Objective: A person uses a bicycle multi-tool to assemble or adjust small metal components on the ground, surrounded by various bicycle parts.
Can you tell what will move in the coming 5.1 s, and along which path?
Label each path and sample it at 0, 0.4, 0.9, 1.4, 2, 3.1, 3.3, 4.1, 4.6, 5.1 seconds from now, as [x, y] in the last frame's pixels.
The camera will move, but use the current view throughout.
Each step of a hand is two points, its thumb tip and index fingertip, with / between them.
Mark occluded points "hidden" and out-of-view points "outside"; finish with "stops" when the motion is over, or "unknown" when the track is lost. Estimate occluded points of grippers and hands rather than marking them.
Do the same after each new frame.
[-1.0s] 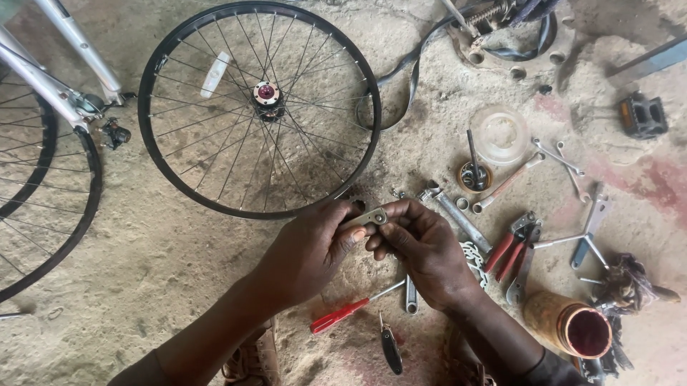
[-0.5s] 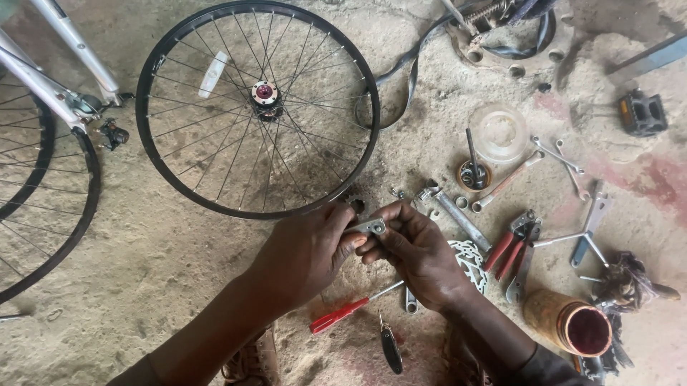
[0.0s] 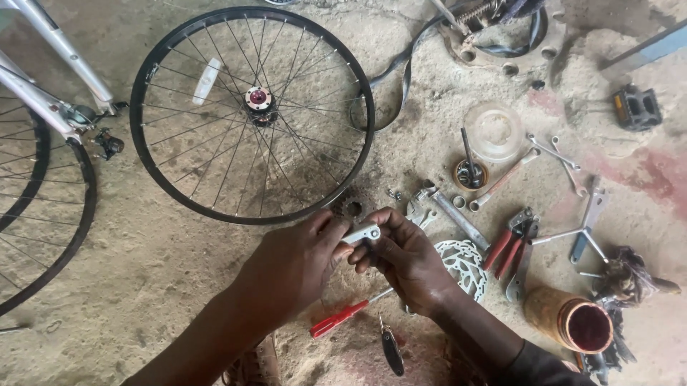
silver metal brake arm with spring: [363, 234] [359, 231] [354, 223] [359, 226] [351, 225] [351, 228] [351, 229] [353, 230] [349, 230] [337, 229]
left hand: [337, 248]/[347, 226] [330, 248]/[344, 211] [317, 244]/[344, 213] [329, 246]/[339, 207] [346, 244]/[341, 226] [342, 233]/[358, 196] [342, 234]/[356, 220] [342, 234]/[355, 206] [337, 238]/[351, 207] [326, 236]/[341, 210]
right hand: [372, 240]/[366, 229] [367, 236]/[360, 234] [364, 228]/[359, 229] [367, 229]/[359, 218] [367, 229]/[358, 222] [364, 232]/[361, 229] [364, 235]/[361, 231] [363, 239]/[361, 226] [357, 252]/[358, 224] [413, 251]/[409, 251]

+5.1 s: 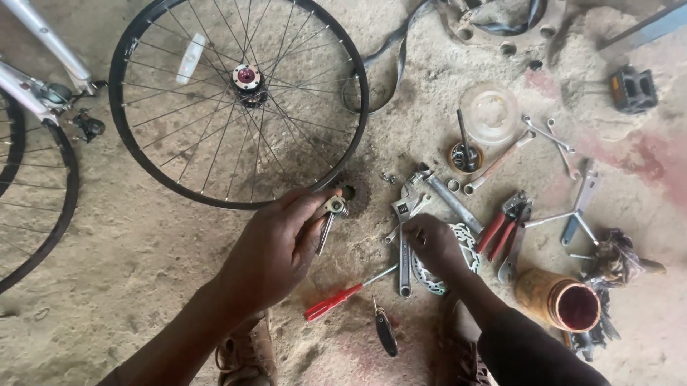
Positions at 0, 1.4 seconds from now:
right hand: [408, 235]/[404, 234] [392, 252]/[389, 250]

